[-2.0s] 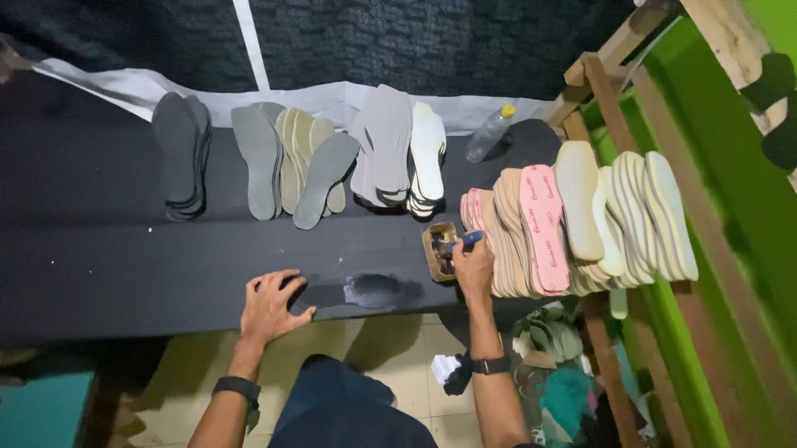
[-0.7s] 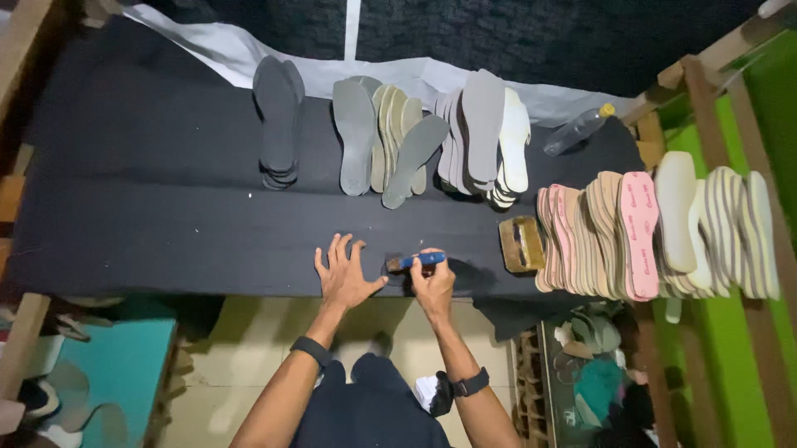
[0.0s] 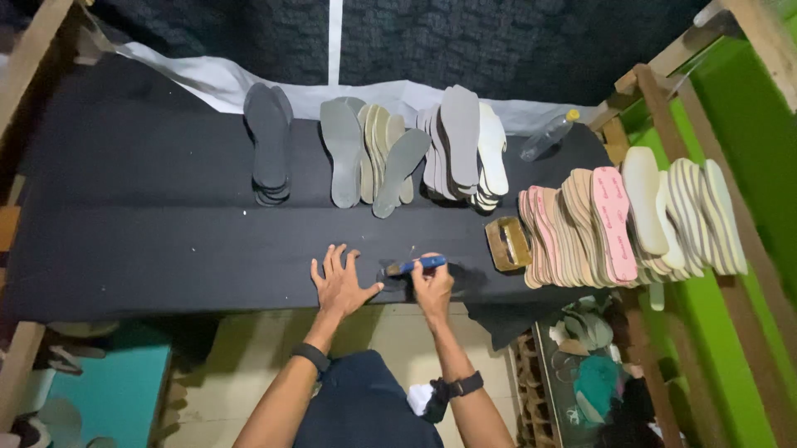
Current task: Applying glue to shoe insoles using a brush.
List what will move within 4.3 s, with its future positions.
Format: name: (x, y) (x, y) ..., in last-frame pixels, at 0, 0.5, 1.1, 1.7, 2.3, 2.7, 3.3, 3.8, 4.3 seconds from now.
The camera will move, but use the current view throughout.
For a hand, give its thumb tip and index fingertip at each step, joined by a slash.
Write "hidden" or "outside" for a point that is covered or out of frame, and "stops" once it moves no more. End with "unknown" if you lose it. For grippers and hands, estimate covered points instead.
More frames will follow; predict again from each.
blue-handled glue brush: (416, 265) (428, 264) (437, 264) (439, 269) (441, 265) (459, 275) (467, 280) (464, 280) (483, 289)
left hand: (380, 289)/(355, 254) (383, 289)/(356, 253) (390, 289)/(355, 252) (396, 284)/(356, 251) (397, 284)/(358, 250) (396, 284)/(357, 250) (397, 284)/(358, 251) (397, 283)/(357, 249) (408, 287)/(409, 254)
right hand: (416, 263)/(422, 259) (432, 261)/(440, 258) (441, 264)/(446, 259) (440, 266)/(447, 264) (443, 263)/(449, 260) (464, 272)/(471, 271) (467, 279)/(475, 278) (464, 278)/(473, 276) (487, 287)/(494, 285)

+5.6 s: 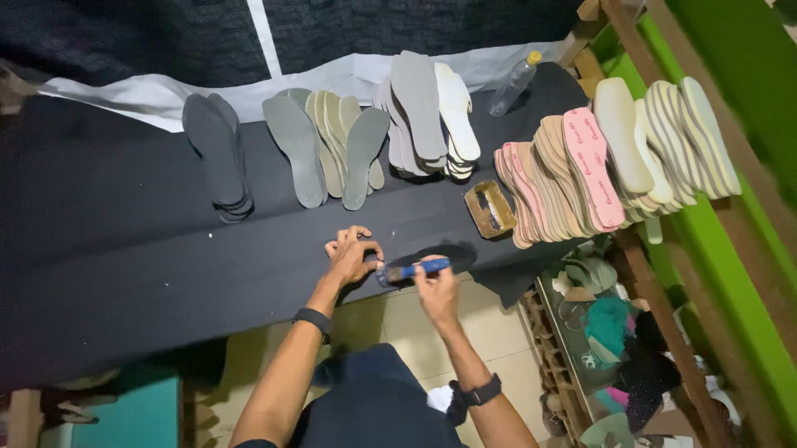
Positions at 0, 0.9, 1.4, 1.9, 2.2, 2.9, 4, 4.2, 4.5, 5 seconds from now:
blue-handled glue brush: (417, 269) (427, 271) (412, 274) (424, 272) (413, 278) (447, 267) (449, 259) (432, 254) (478, 252) (457, 246)
right hand: (421, 267)/(426, 262) (426, 270)/(433, 263) (411, 272)/(416, 265) (427, 270)/(433, 264) (413, 277)/(418, 270) (445, 265)/(450, 260) (452, 256)/(458, 253) (433, 252)/(439, 246) (477, 248)/(484, 245) (455, 244)/(464, 241)

